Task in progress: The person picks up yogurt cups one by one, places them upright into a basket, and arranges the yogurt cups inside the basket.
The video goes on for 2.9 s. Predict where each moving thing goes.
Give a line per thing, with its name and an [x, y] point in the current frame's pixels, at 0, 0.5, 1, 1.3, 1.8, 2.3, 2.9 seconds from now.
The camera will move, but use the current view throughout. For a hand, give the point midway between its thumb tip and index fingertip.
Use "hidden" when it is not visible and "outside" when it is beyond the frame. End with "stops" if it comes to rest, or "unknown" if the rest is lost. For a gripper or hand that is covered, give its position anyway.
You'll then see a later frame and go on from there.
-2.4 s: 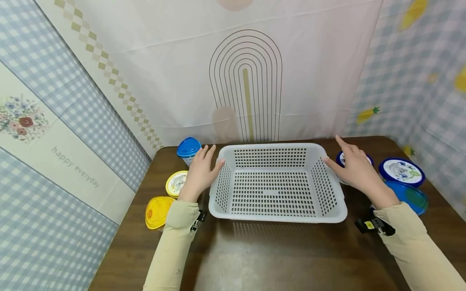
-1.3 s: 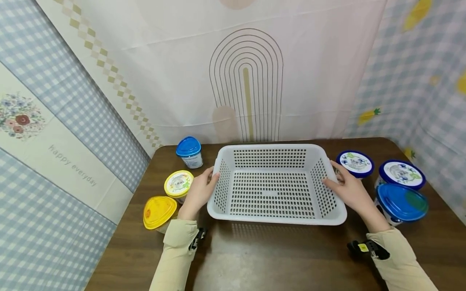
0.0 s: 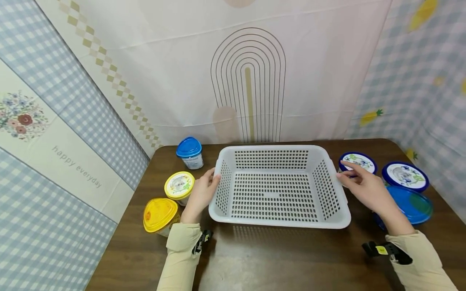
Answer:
right hand: [341, 168] [374, 161] [406, 173] [413, 178] [418, 186] [423, 192] [423, 197]

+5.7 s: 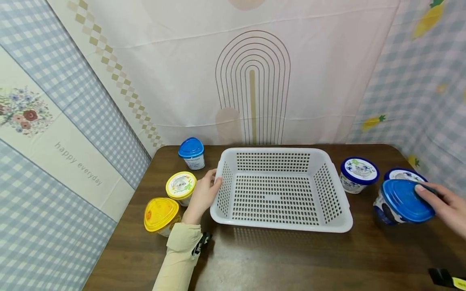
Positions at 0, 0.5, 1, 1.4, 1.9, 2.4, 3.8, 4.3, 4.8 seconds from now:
yogurt cup with triangular blue lid and green sticker: hidden [402, 181] [390, 167] [358, 150] [314, 142] [273, 149] [247, 167] [246, 175] [244, 181]

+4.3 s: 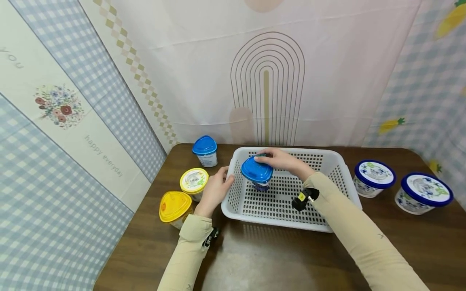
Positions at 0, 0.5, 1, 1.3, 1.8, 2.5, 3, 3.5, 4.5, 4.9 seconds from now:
white perforated plastic basket: [289, 189] [289, 189] [292, 181] [294, 176] [295, 170] stops
yogurt cup with triangular blue lid and green sticker: [257, 173] [255, 179] [258, 175] [261, 170] [262, 165] [263, 164] [261, 164] [260, 162] [257, 157] [257, 155]
left hand: [234, 171] [234, 171] [238, 167] [240, 163] [242, 160] stops
right hand: [257, 156] [255, 163] [257, 158] [259, 154] [268, 149] [273, 154] [268, 156] [265, 154] [265, 148] [265, 147]

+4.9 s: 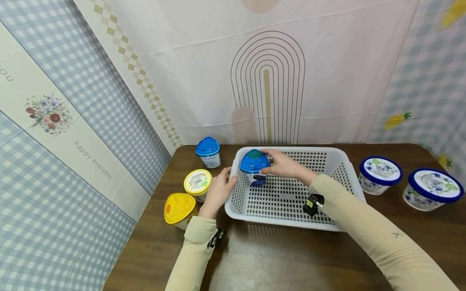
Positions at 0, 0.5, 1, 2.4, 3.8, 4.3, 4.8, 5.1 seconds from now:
round yogurt cup with navy-rimmed white lid: [432, 190] [432, 190] [432, 190] [432, 190] [432, 190] [427, 203] [421, 215] [423, 215]
right hand: [262, 160] [262, 160] [266, 154] [372, 133] unknown

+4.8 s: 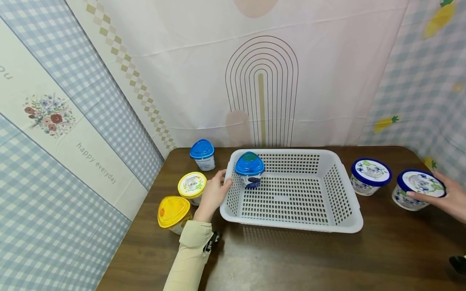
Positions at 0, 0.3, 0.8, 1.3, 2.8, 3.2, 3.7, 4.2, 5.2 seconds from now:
round yogurt cup with navy-rimmed white lid: [418, 190] [419, 190] [417, 189] [419, 190] [425, 189] [432, 188] [431, 179] [430, 170] [374, 148]
right hand: [428, 182] [428, 182] [428, 181] [429, 181] [440, 181] [448, 179] unknown

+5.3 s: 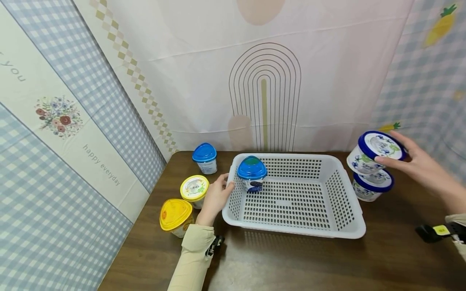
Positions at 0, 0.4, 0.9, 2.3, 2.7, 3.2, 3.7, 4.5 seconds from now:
white perforated plastic basket: [290, 196] [290, 196] [290, 196] [290, 196] [288, 199] [285, 205] [285, 205] [291, 195]
round yogurt cup with navy-rimmed white lid: [375, 153] [354, 149] [337, 145] [308, 147] [300, 156] [292, 169] [288, 174] [288, 169]
right hand: [386, 142] [362, 139] [344, 136] [312, 141] [304, 149] [295, 162] [289, 166] [288, 163]

